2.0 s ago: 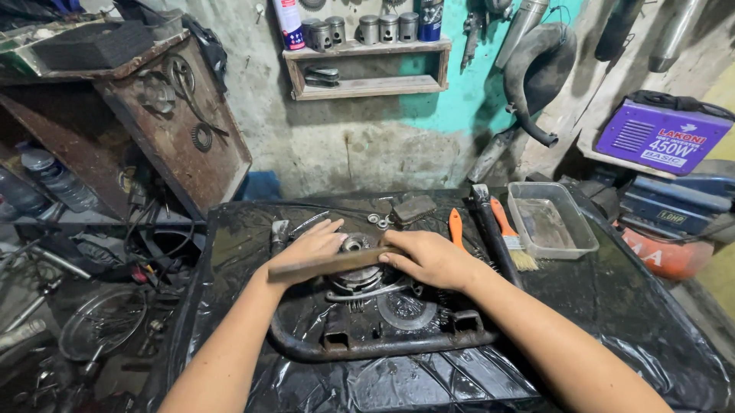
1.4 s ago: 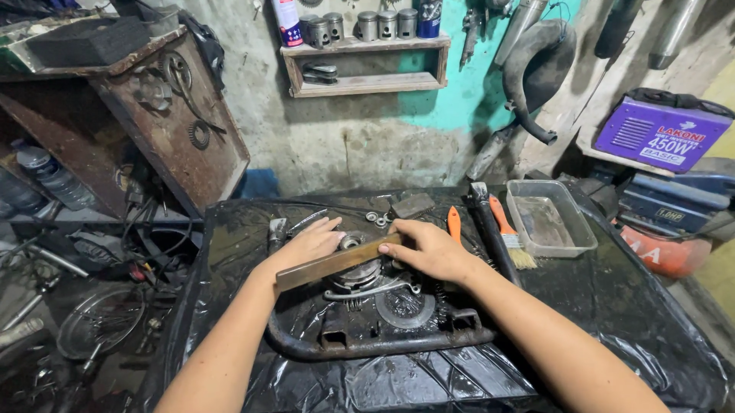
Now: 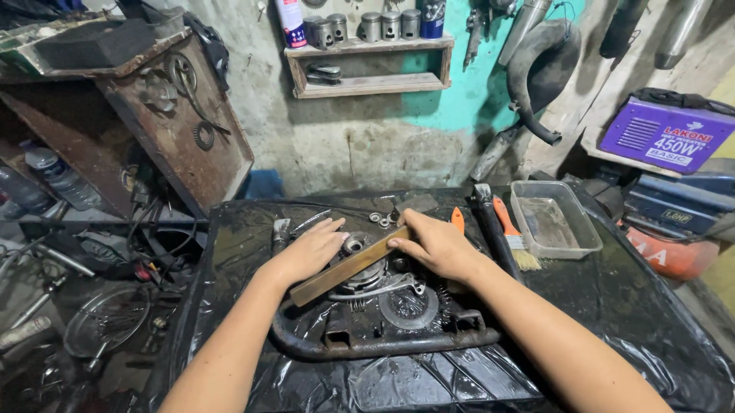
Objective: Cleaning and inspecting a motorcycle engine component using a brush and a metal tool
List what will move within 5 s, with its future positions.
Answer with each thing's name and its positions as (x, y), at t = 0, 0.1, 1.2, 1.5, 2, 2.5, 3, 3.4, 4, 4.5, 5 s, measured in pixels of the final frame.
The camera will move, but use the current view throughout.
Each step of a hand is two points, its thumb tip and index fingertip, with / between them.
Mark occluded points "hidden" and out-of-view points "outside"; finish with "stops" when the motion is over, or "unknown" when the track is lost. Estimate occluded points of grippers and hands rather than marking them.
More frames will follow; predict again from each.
long rusty metal bar: (350, 266) (351, 265) (343, 267) (351, 267) (353, 266) (347, 268) (345, 272) (353, 269) (383, 286) stops
right hand: (393, 240)/(401, 229) (393, 239)/(401, 226) (389, 244)/(395, 233) (395, 239)/(401, 227) (394, 238)/(398, 226) (388, 238)/(390, 226) (384, 244)/(388, 233) (394, 239)/(396, 228) (437, 235)/(460, 243) (455, 230)/(460, 213) (423, 217)/(410, 200)

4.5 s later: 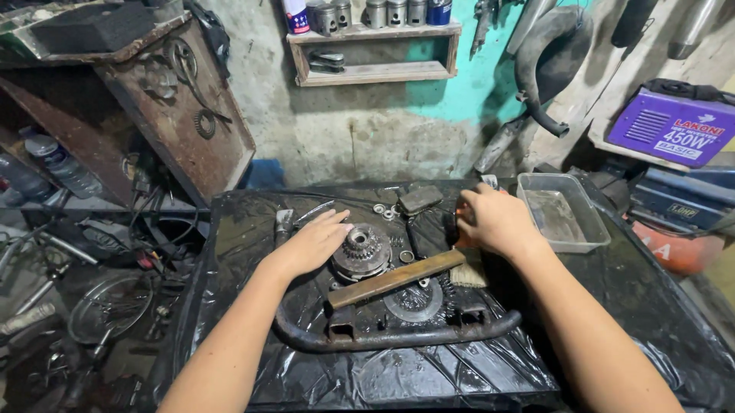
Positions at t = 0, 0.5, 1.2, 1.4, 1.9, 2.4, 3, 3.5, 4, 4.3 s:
small dark grey block: (420, 200) (420, 197) (369, 214) (374, 218) (388, 222) (388, 219) (391, 224) (392, 220) (392, 215) (390, 213)
left hand: (344, 230)/(351, 231) (344, 231)/(351, 231) (351, 231)/(352, 233) (349, 231)/(358, 206) (370, 268)/(368, 220) stops
right hand: (461, 223)/(466, 206) (428, 210)/(415, 192) (386, 237)/(380, 208) (383, 237)/(377, 211) (382, 233)/(378, 205) (388, 225)/(380, 207) (388, 231)/(386, 218) (388, 232)/(388, 215) (387, 222)/(386, 204) (386, 221)/(385, 201)

